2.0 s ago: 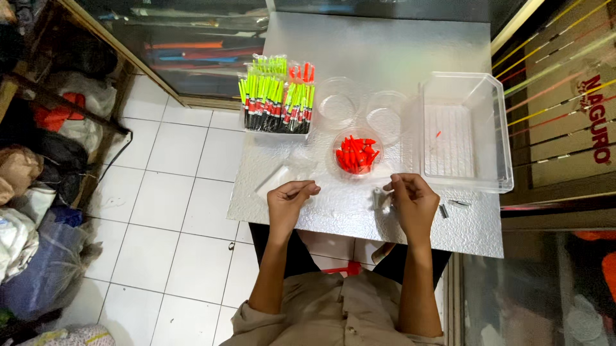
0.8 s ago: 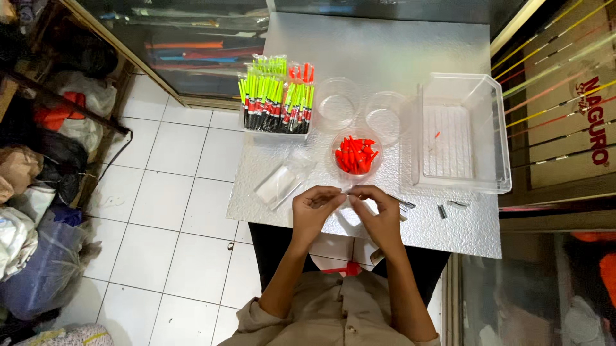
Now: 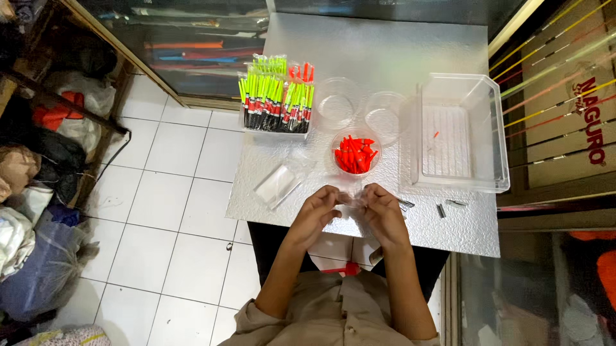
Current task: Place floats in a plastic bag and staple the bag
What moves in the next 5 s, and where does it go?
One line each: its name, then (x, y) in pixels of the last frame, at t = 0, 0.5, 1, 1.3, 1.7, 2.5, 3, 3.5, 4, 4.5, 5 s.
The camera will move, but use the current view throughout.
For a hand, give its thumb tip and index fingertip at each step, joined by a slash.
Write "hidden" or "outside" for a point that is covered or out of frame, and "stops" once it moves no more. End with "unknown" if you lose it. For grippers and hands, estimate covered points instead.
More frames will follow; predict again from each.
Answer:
left hand: (335, 193)/(338, 197) (348, 207)/(334, 183) (336, 191)/(339, 189) (332, 188)/(339, 189) (342, 196)/(340, 196) (331, 191)/(324, 180) (348, 206)/(340, 204) (335, 200)/(346, 197) (337, 202)/(348, 190) (334, 202)/(346, 192) (333, 195)/(326, 167)
right hand: (367, 191)/(365, 194) (348, 205)/(350, 193) (364, 196)/(363, 205) (349, 203)/(366, 187) (351, 199)/(350, 196) (356, 209)/(357, 212) (363, 195)/(381, 198) (361, 200)/(352, 191) (361, 201)/(349, 190) (355, 205)/(348, 206) (355, 197)/(350, 188)

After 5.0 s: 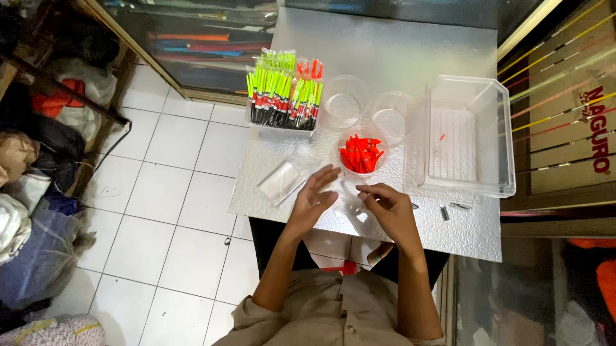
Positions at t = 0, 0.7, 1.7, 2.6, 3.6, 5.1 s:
small clear plastic bag: (352, 196) (342, 195) (328, 182) (336, 183) (338, 190) (325, 187)
small bunch of orange floats: hidden hidden (361, 153) (370, 161) (352, 176) (327, 182)
left hand: (339, 194)/(332, 165) (335, 183)/(337, 176) (322, 184)/(322, 180) (327, 185)/(327, 178) (335, 187)/(337, 180) (322, 190)/(323, 178)
right hand: (360, 197)/(356, 188) (347, 199)/(347, 190) (358, 160)/(363, 147) (363, 169)/(366, 159) (348, 187)/(359, 161) (349, 153)/(356, 137)

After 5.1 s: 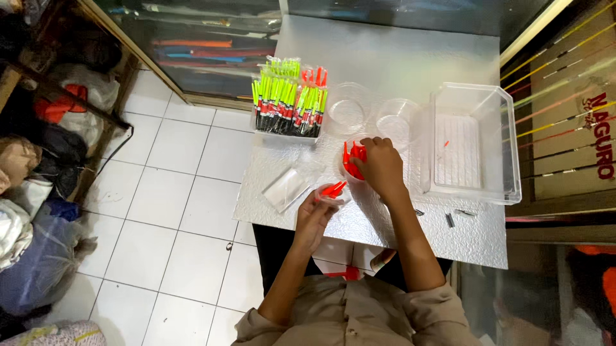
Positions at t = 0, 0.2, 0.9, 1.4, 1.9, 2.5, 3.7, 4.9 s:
small bunch of orange floats: hidden hidden (370, 157) (375, 170) (353, 180) (343, 184) hidden hidden
left hand: (328, 198)/(329, 185) (326, 198)/(327, 185) (328, 197)/(329, 184) (329, 193)/(329, 181) (338, 194)/(337, 181) (339, 196)/(336, 185) (345, 201)/(341, 191) (318, 194)/(319, 186)
right hand: (355, 161)/(362, 144) (360, 157)/(369, 151) (367, 159)/(365, 155) (374, 170)/(378, 162) (353, 178)/(362, 168) (349, 182)/(355, 173) (350, 196)/(346, 187) (357, 156)/(357, 146)

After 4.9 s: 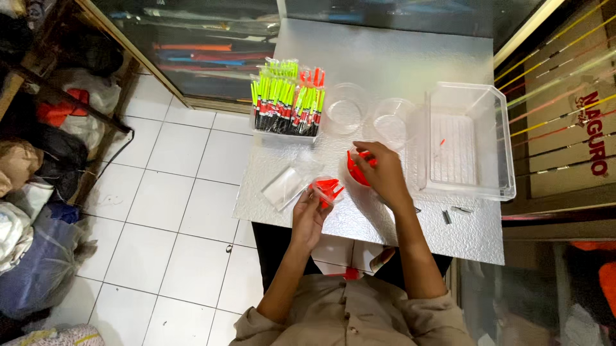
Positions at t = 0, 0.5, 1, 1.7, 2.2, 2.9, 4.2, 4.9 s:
small bunch of orange floats: hidden hidden hidden hidden (360, 166) (372, 173) (337, 188) (339, 189)
left hand: (317, 193)/(318, 184) (320, 193)/(320, 186) (320, 194)/(321, 188) (321, 193)/(322, 187) (321, 193)/(322, 186) (316, 189)/(320, 184) (331, 192)/(328, 184) (332, 192)/(331, 183)
right hand: (354, 155)/(355, 144) (373, 157)/(374, 154) (352, 173)/(354, 170) (348, 168)/(359, 162) (359, 183)/(361, 167) (375, 180)/(380, 170) (354, 197)/(352, 186) (353, 193)/(350, 187)

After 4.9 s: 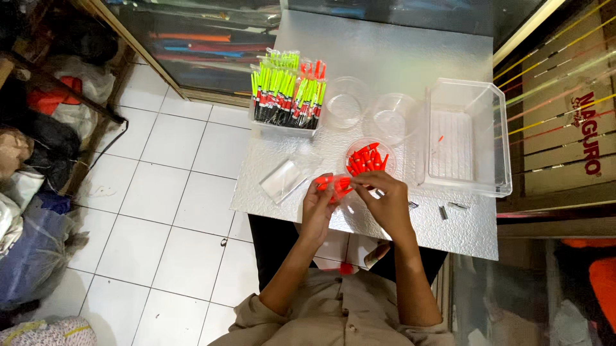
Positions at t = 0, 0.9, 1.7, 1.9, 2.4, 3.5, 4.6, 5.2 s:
small bunch of orange floats: hidden hidden hidden hidden (369, 157) (378, 158) (352, 192) (350, 194)
left hand: (330, 186)/(329, 177) (324, 189)/(323, 185) (323, 189)/(323, 183) (322, 190)/(324, 185) (327, 189)/(326, 182) (325, 186)/(321, 177) (326, 198)/(321, 179) (317, 193)/(319, 179)
right hand: (352, 186)/(349, 181) (365, 177)/(366, 167) (371, 169)/(377, 167) (371, 169)/(376, 163) (366, 163)/(375, 155) (380, 162)/(382, 156) (375, 194)/(366, 192) (373, 197)/(365, 198)

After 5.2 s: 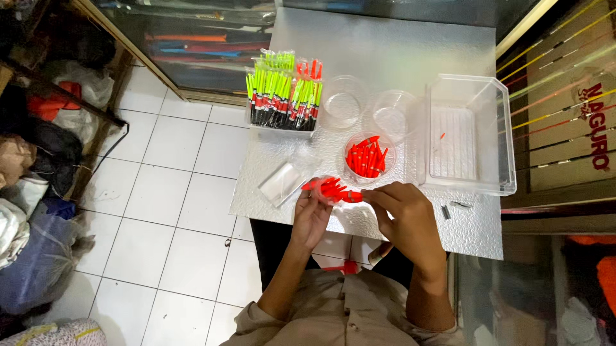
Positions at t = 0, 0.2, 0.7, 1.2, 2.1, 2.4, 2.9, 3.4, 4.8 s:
small bunch of orange floats: (348, 196) (346, 196) (341, 194) (336, 192) hidden hidden hidden hidden hidden
left hand: (316, 194)/(317, 179) (319, 194)/(321, 180) (326, 194)/(325, 179) (338, 199)/(328, 176) (317, 195)/(320, 174) (313, 189)/(328, 177) (325, 198)/(324, 180) (322, 197)/(321, 179) (313, 190)/(313, 174)
right hand: (372, 199)/(363, 200) (370, 199)/(361, 201) (358, 196)/(352, 195) (354, 194)/(347, 191) (348, 195)/(352, 172) (348, 197)/(349, 179) (355, 196)/(356, 181) (368, 166)/(368, 155) (371, 160)/(372, 152)

